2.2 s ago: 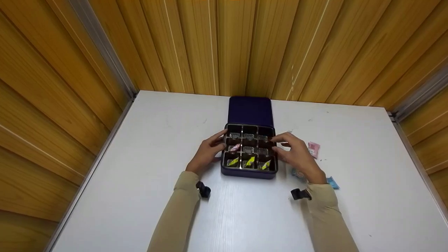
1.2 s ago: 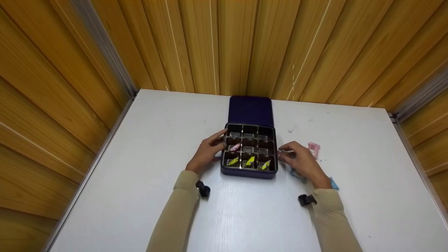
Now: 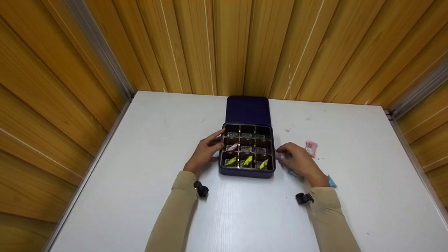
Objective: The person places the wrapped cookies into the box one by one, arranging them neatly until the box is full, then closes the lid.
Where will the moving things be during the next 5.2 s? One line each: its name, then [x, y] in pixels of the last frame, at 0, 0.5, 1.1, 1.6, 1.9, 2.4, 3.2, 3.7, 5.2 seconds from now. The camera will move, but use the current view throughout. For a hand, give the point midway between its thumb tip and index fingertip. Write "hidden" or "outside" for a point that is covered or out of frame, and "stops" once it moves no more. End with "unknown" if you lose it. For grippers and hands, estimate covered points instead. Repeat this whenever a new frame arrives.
pink wrapped cookie: [283, 156] [282, 155] [284, 152] [284, 151] [284, 151] [285, 152] [284, 150] [286, 146] [273, 139]
right hand: [282, 157] [283, 157] [285, 154] [286, 154] [286, 154] [287, 155] [287, 153] [289, 149] [275, 141]

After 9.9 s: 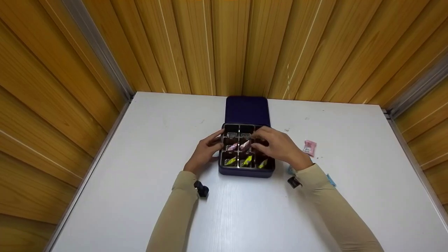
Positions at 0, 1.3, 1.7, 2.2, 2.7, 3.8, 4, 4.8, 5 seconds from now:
right hand: [256, 144] [274, 140] [281, 140] [288, 140] [292, 138] [307, 139] [308, 140] [308, 149] [309, 149]

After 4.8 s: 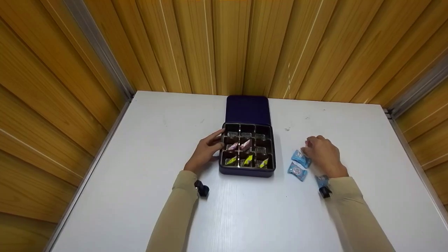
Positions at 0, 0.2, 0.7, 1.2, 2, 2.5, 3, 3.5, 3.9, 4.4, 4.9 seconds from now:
pink wrapped cookie: [308, 144] [308, 144] [308, 144] [309, 146] [314, 144] [312, 144] [311, 145] [310, 145] [307, 143] [302, 140] [295, 138]
right hand: [309, 149] [310, 148] [312, 148] [313, 149] [316, 145] [315, 145] [314, 146] [313, 145] [311, 144] [307, 141] [300, 140]

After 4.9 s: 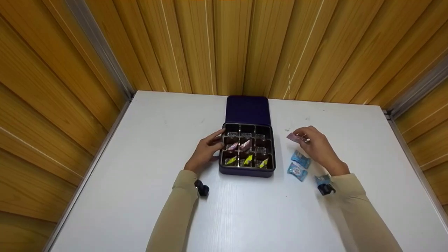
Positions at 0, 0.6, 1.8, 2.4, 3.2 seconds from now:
pink wrapped cookie: [295, 138] [284, 138] [268, 143] [266, 145] [264, 147]
right hand: [300, 140] [290, 142] [276, 145] [272, 148] [269, 150]

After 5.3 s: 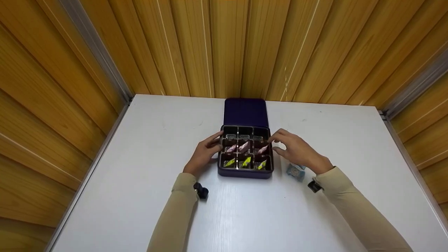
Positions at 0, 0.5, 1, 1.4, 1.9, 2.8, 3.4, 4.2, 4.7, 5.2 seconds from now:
right hand: [274, 149] [282, 148] [289, 150] [295, 153] [299, 159] [300, 161] [301, 159] [301, 157] stops

